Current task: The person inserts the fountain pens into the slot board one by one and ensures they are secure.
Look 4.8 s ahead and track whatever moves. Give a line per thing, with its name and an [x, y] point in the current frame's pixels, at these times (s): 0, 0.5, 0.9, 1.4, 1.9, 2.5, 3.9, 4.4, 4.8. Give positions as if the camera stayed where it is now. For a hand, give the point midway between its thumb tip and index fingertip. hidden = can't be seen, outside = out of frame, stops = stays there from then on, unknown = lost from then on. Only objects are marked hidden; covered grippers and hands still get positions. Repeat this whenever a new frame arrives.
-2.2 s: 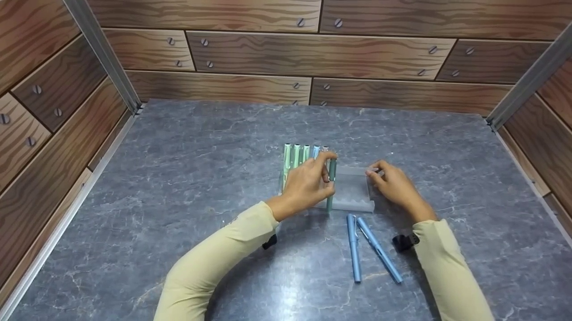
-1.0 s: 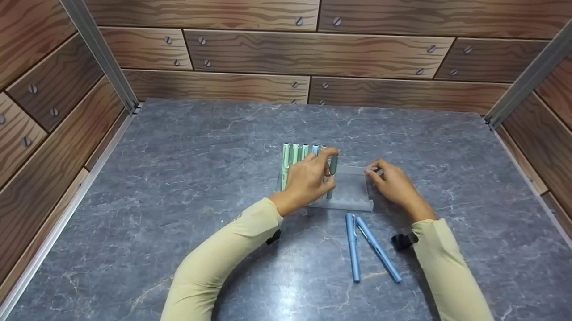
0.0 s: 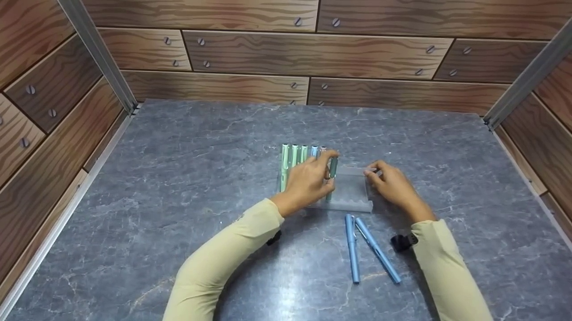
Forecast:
left hand: [341, 171] [342, 169] [343, 167] [347, 178] [357, 198] [364, 217] [359, 231] [358, 231] [354, 232]

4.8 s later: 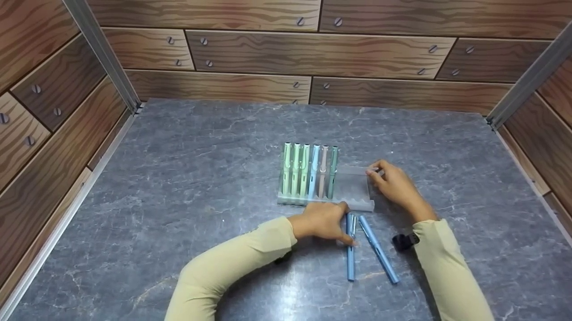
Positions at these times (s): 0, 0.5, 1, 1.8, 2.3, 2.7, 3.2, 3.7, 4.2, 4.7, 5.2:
blue fountain pen: [350, 247] [349, 248] [350, 245] [349, 240] [348, 229] [348, 217] [343, 200] [343, 185] stops
left hand: [356, 231] [355, 232] [358, 228] [359, 223] [359, 214] [358, 201] [353, 187] [350, 177] stops

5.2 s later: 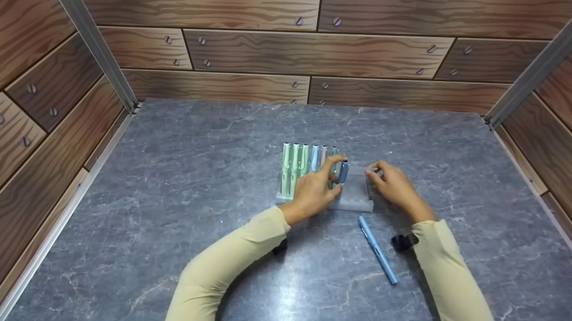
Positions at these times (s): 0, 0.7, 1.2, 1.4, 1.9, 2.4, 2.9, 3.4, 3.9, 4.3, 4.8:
left hand: [349, 176] [353, 172] [353, 168] [352, 166] [350, 167] [355, 180] [364, 198] [372, 217] [376, 224] [379, 225] [375, 232]

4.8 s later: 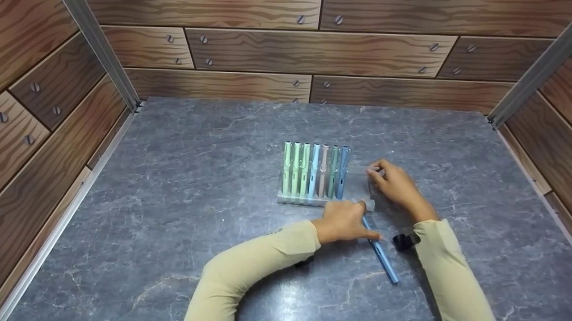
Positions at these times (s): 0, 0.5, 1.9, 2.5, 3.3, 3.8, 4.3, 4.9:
blue fountain pen: [379, 249] [377, 249] [373, 251] [373, 249] [373, 250] [370, 250] [372, 246] [372, 238]
left hand: [376, 231] [372, 233] [368, 234] [366, 232] [368, 232] [370, 232] [376, 227] [380, 218]

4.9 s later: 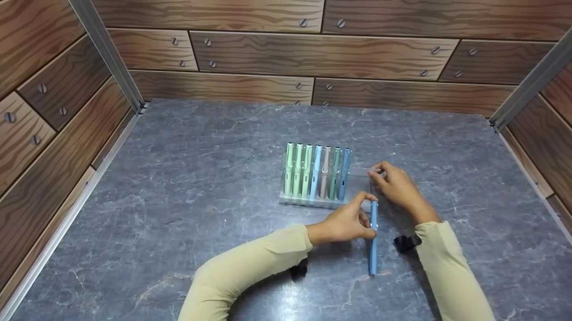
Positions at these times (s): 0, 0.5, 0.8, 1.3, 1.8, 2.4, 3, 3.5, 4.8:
blue fountain pen: [374, 239] [367, 215] [362, 202] [357, 185] [355, 180] [354, 180] [354, 180] [355, 177] [354, 175]
left hand: [381, 220] [377, 201] [373, 188] [367, 176] [364, 173] [364, 174] [364, 173] [366, 170] [362, 171]

